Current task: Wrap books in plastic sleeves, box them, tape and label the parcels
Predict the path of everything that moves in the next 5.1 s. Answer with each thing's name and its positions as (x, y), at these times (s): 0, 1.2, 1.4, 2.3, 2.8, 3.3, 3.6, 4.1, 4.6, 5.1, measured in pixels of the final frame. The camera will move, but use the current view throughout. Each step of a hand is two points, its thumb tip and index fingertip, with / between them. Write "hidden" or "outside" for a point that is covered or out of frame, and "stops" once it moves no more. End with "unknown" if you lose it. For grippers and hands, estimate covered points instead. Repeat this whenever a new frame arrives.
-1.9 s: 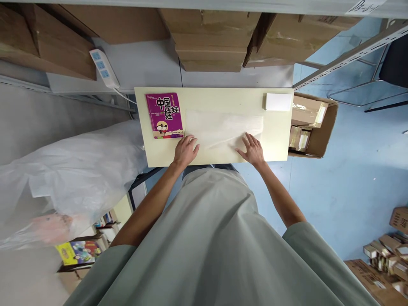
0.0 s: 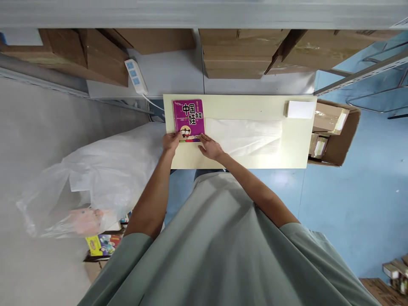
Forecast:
purple children's book: (189, 120) (226, 135) (225, 136) (225, 136) (222, 136) (224, 137) (225, 136) (225, 134) (228, 136) (229, 138)
translucent plastic sleeve: (242, 137) (242, 137) (242, 137) (255, 140) (235, 127) (218, 136) (218, 135) (217, 134) (220, 136) (226, 138)
right hand: (199, 146)/(197, 136) (232, 147)/(234, 147) (232, 148)/(234, 147) (275, 145)/(276, 150) (223, 141)/(223, 140) (206, 149)/(203, 146) (214, 148)/(210, 145) (221, 150)/(215, 143) (219, 135)/(213, 133) (213, 129)/(216, 126)

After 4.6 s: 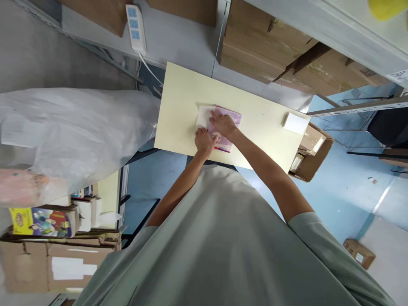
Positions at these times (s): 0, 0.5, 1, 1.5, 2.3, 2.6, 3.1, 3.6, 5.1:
purple children's book: (225, 130) (226, 132) (222, 131) (222, 129) (191, 113) (188, 111) stops
translucent plastic sleeve: (219, 127) (225, 131) (221, 130) (221, 127) (190, 111) (186, 108) (185, 107) (188, 107) (188, 107)
brown cardboard box: (52, 267) (52, 267) (52, 267) (52, 267) (52, 267) (52, 267) (52, 267) (52, 267) outside
left hand: (215, 137)/(209, 131) (217, 138)/(213, 133) (209, 137)/(201, 131) (208, 132)/(206, 130) (173, 117)/(176, 115) (168, 114)/(172, 113) (167, 133)/(172, 129) (148, 185)/(151, 178) (118, 265)/(101, 260)
right hand: (217, 127)/(210, 122) (212, 119)/(215, 117) (213, 117)/(212, 109) (236, 131)/(239, 121) (201, 127)/(204, 113) (197, 125)/(199, 110) (196, 138)/(195, 127) (186, 164)/(181, 158) (141, 262)/(140, 254)

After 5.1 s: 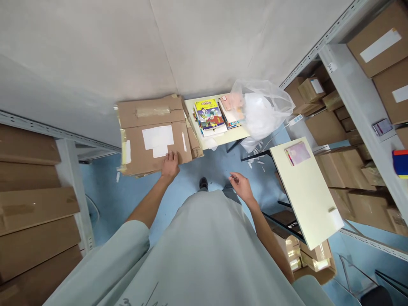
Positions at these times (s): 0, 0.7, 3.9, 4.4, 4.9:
brown cardboard box: (154, 136) (100, 86) hidden (359, 190) (358, 189)
left hand: (178, 166)/(176, 152) (75, 103)/(58, 94) unknown
right hand: (229, 178)/(227, 174) (233, 167)/(230, 165) unknown

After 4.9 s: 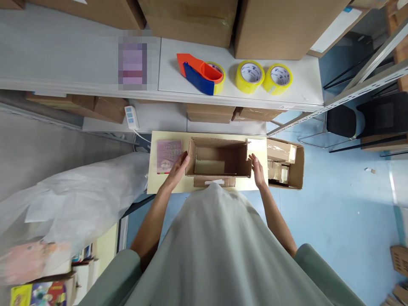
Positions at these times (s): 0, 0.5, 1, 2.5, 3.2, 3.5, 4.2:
left hand: (189, 156)/(190, 150) (198, 177)/(189, 158) (209, 185)/(203, 168) (199, 163)/(196, 151) (199, 158)/(198, 151) (195, 154)/(195, 150) (167, 125)/(170, 129)
right hand: (256, 158)/(250, 152) (247, 146)/(249, 139) (238, 147)/(242, 141) (241, 161)/(242, 155) (240, 159)/(243, 155) (239, 152)/(243, 147) (196, 82)/(206, 73)

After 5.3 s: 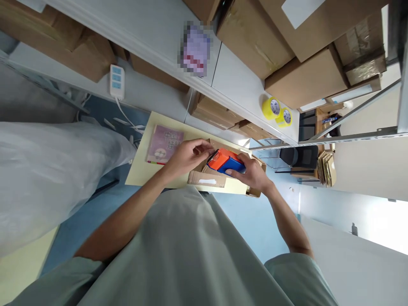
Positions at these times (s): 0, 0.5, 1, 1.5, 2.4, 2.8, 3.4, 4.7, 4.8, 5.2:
brown cardboard box: (212, 170) (212, 170) (212, 170) (213, 163) (216, 164) (219, 164) (223, 164) (228, 165) (227, 165) (233, 165)
orange and blue tape dispenser: (228, 162) (224, 173) (242, 162) (234, 158) (232, 161) (244, 165) (246, 165) (267, 168) (267, 168) (264, 168)
left hand: (218, 149)/(213, 151) (211, 165)/(208, 168) unknown
right hand: (224, 170)/(230, 162) (220, 176)/(236, 176) (237, 162)/(255, 168) (229, 156)/(247, 163) (225, 162)/(245, 165) (238, 165)/(255, 169) (241, 165)/(249, 167) (264, 169)/(268, 172) (265, 169)/(268, 171) (261, 170)/(263, 170)

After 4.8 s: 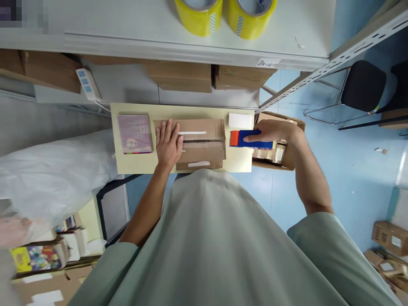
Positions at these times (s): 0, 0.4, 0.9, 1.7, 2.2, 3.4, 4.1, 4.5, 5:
brown cardboard box: (193, 144) (200, 142) (202, 141) (203, 141) (203, 141) (191, 144) (188, 145) (188, 146) (164, 159)
orange and blue tape dispenser: (249, 139) (251, 138) (255, 139) (262, 135) (258, 135) (247, 145) (243, 145) (241, 145) (145, 50)
left hand: (184, 137)/(180, 122) (208, 147)/(193, 117) (225, 161)/(221, 122) unknown
right hand: (242, 142)/(257, 143) (242, 142)/(256, 140) (248, 141)/(259, 141) (257, 137)/(266, 137) (252, 137)/(261, 135) (244, 148)/(251, 145) unknown

